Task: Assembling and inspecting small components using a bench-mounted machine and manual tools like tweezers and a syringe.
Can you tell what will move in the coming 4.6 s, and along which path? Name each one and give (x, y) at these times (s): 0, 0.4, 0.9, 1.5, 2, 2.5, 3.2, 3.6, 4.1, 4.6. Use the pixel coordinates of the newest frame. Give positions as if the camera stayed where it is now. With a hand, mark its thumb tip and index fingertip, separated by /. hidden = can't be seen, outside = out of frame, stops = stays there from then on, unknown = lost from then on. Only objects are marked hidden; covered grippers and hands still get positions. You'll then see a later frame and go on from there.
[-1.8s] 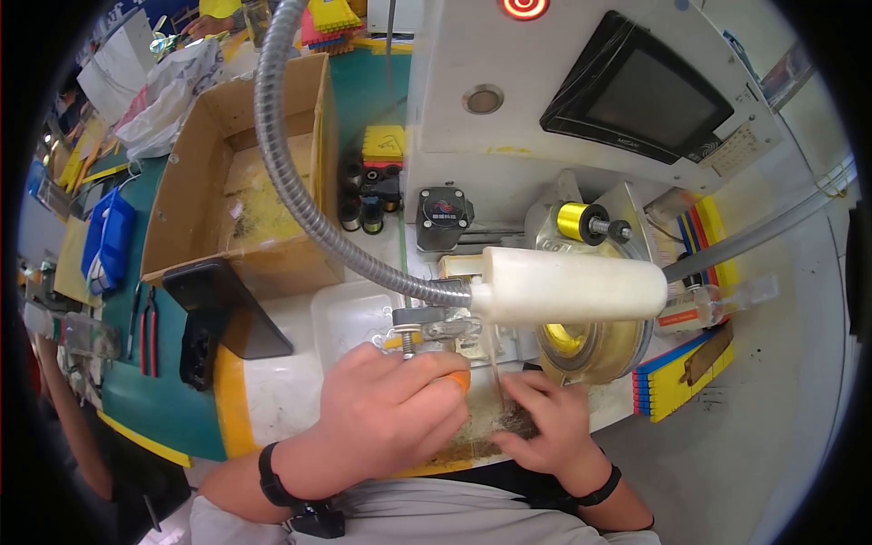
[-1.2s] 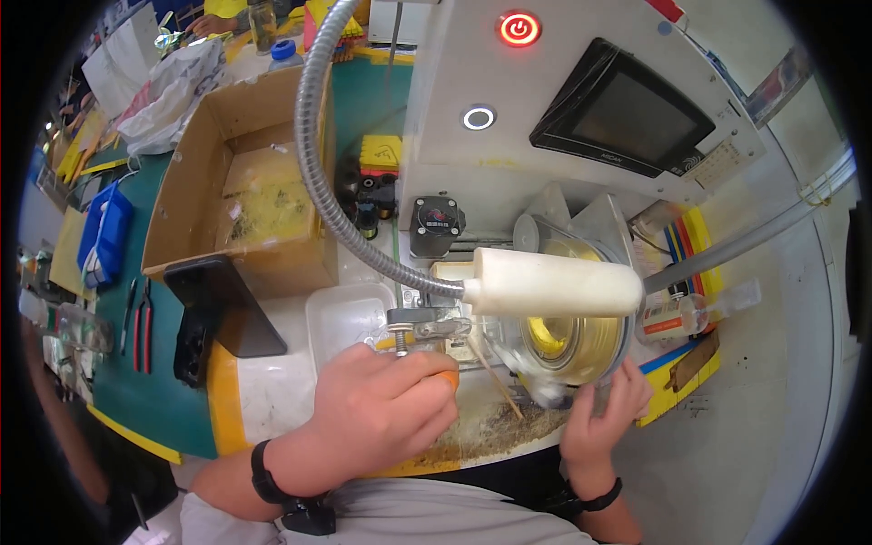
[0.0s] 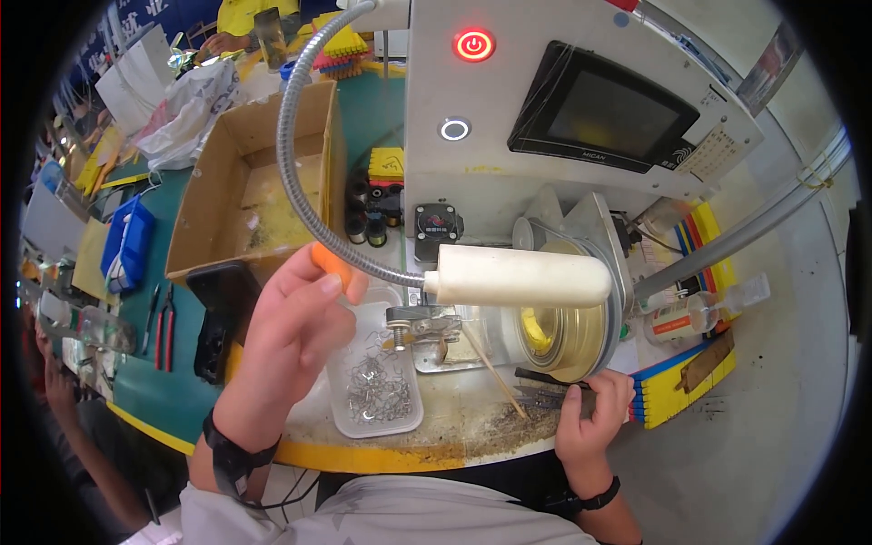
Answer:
dark metal thread snips: (556, 398) (557, 397) (546, 402) (567, 398) (568, 401) (570, 399) (565, 400) (568, 396) (540, 420) (495, 365)
left hand: (335, 275)/(344, 270) (362, 327)/(362, 308) (366, 397)/(366, 386) (371, 396)/(390, 383) (383, 396)/(387, 384) (384, 392)/(393, 381) (403, 324)/(420, 305) (438, 348)/(446, 333) (459, 324)/(464, 308) (466, 330)/(441, 345)
right hand: (577, 391)/(585, 375) (566, 394)/(575, 381) (530, 402)/(546, 390) (549, 397)/(558, 388) (555, 396)/(564, 377) (557, 395)/(564, 381) (560, 395)/(561, 388) (564, 394)/(561, 380) (526, 424)/(532, 396) (484, 352)/(506, 350)

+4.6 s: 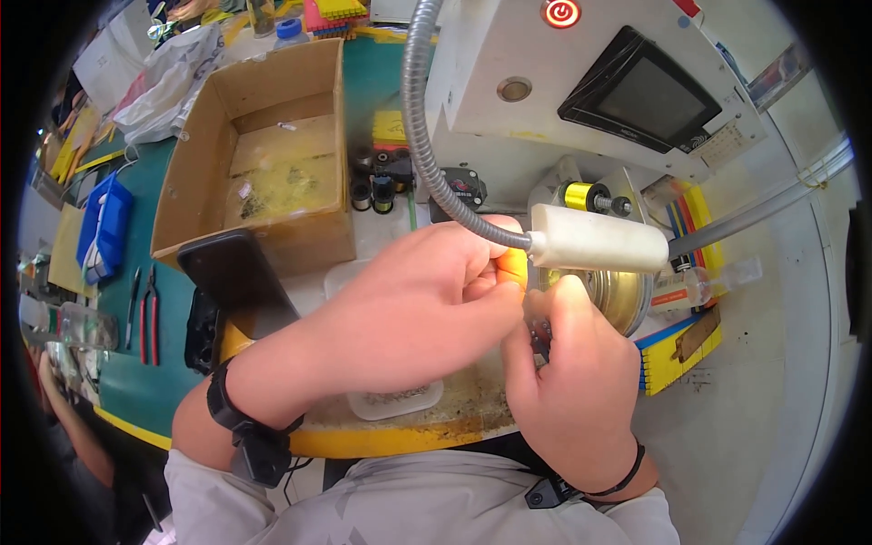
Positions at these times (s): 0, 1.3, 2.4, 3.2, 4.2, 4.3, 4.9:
dark metal thread snips: (541, 334) (570, 354) (562, 363) stops
left hand: (510, 299)/(480, 316) (254, 88)/(262, 65) (437, 314)/(450, 281) (474, 340)/(488, 331) (494, 382)/(514, 377) (494, 383)/(514, 377) (494, 379)/(492, 402)
right hand: (517, 322)/(542, 319) (556, 354)/(574, 346) (489, 291)/(486, 286) (512, 328)/(508, 325) (540, 367)/(548, 356) (538, 368)/(546, 356) (776, 284)/(778, 276)

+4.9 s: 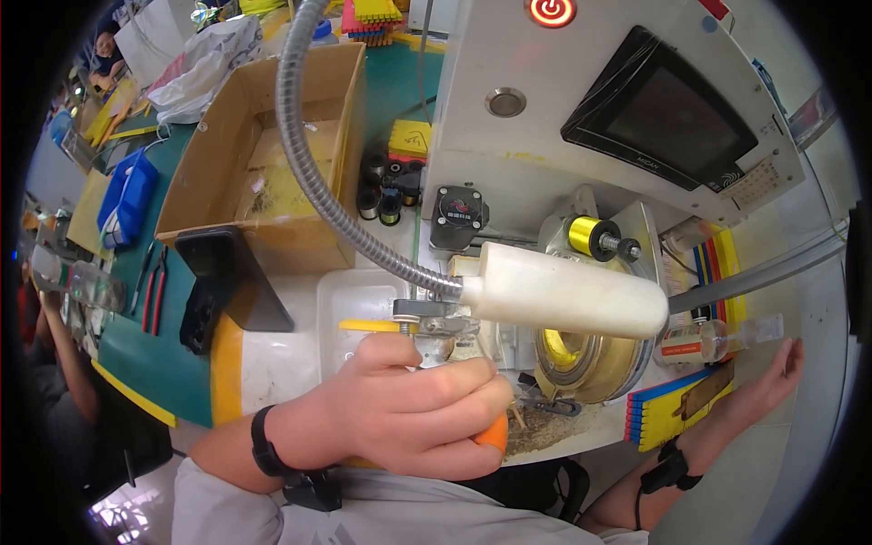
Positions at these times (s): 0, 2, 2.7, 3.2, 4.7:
small needle-tipped glue bottle: (759, 331) (601, 477) (604, 476) (603, 473) (759, 335)
left hand: (467, 415)/(456, 439) (484, 435)/(473, 435) unknown
right hand: (797, 349)/(800, 339) (583, 525)/(651, 469) (596, 521)/(660, 469) (594, 519)/(662, 465) (764, 347)/(774, 338)

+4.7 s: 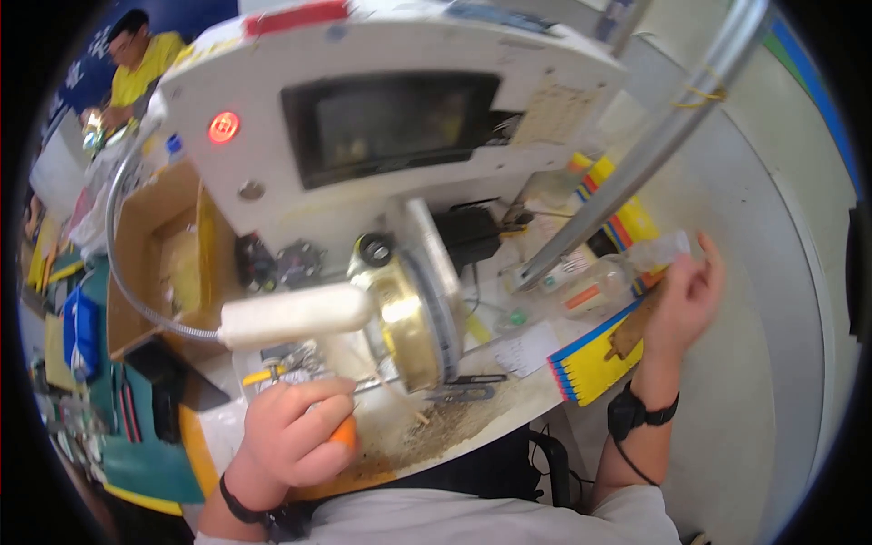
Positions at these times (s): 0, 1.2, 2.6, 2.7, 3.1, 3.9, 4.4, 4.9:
long black tweezers: (463, 380) (483, 399) (482, 419) (481, 424) (465, 382) stops
left hand: (350, 420)/(346, 431) (358, 436)/(349, 443) (366, 447)/(356, 450) (363, 447)/(355, 449) (352, 429)/(348, 425) (359, 336)/(358, 319) (358, 351)/(358, 328) (436, 459)/(436, 447)
right hand: (670, 257)/(679, 243) (437, 418)/(450, 391) (366, 456)/(394, 398) (361, 461)/(390, 404) (497, 426)/(490, 397) (421, 319)/(406, 303) (447, 309)/(450, 302) (480, 438)/(488, 434)

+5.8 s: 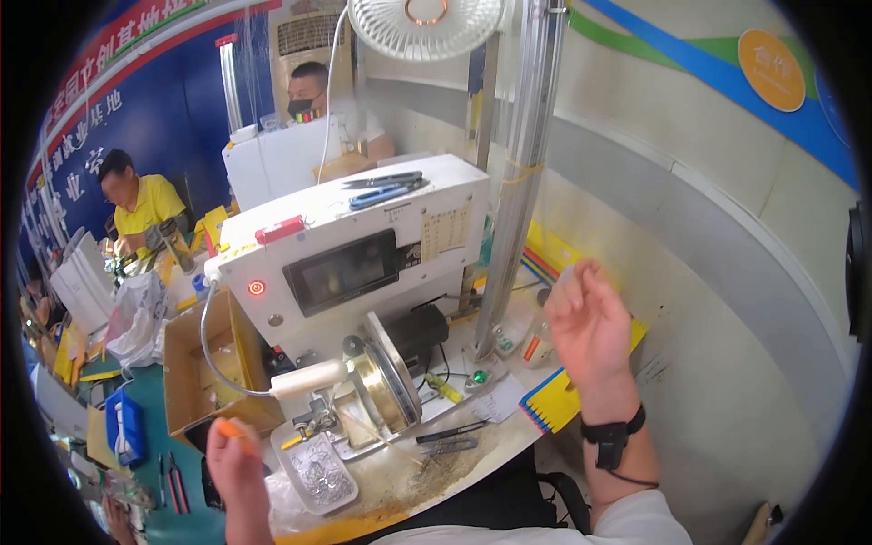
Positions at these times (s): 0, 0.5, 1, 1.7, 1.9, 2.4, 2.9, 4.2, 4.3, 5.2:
small metal hook with line: (533, 170) (563, 24) (390, 520) (388, 488) (396, 482) (420, 492) (443, 477) hidden hidden hidden
left hand: (238, 440)/(240, 433) (167, 442)/(176, 450) (334, 492)/(327, 493) (390, 499)/(377, 494) (395, 492)/(383, 486) (408, 497)/(399, 493) (425, 488)/(431, 480) (611, 387)/(620, 350) (610, 388)/(620, 351) (604, 392)/(619, 357)
right hand: (587, 269)/(581, 267) (576, 25)/(571, 32) (407, 501)/(386, 496) (407, 486)/(393, 478) (414, 481)/(400, 475) (434, 485)/(426, 485) (457, 470)/(453, 476) (623, 363)/(619, 367) (623, 363)/(619, 367) (616, 368)/(611, 371)

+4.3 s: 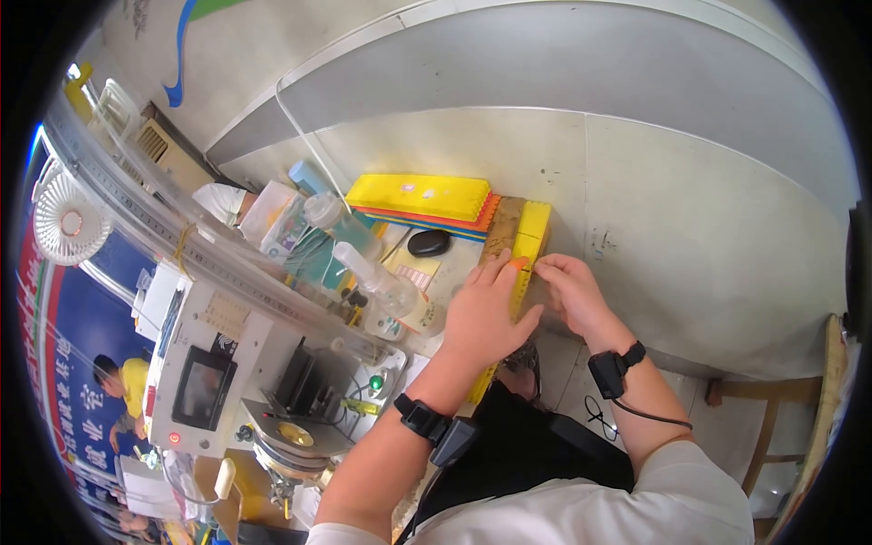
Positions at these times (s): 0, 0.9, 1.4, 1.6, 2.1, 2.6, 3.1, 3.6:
left hand: (537, 307)/(522, 258) (534, 314)/(527, 264) (467, 444)/(472, 407) (435, 525)/(444, 507) outside/(427, 532) outside/(431, 523) outside/(434, 524) (432, 529)/(432, 517)
right hand: (542, 263)/(540, 270) (540, 271)/(538, 277) (566, 368)/(574, 344) (579, 451)/(584, 426) (612, 449)/(624, 430) (443, 385)/(443, 366) (444, 394)/(446, 377) (425, 363)/(429, 345)

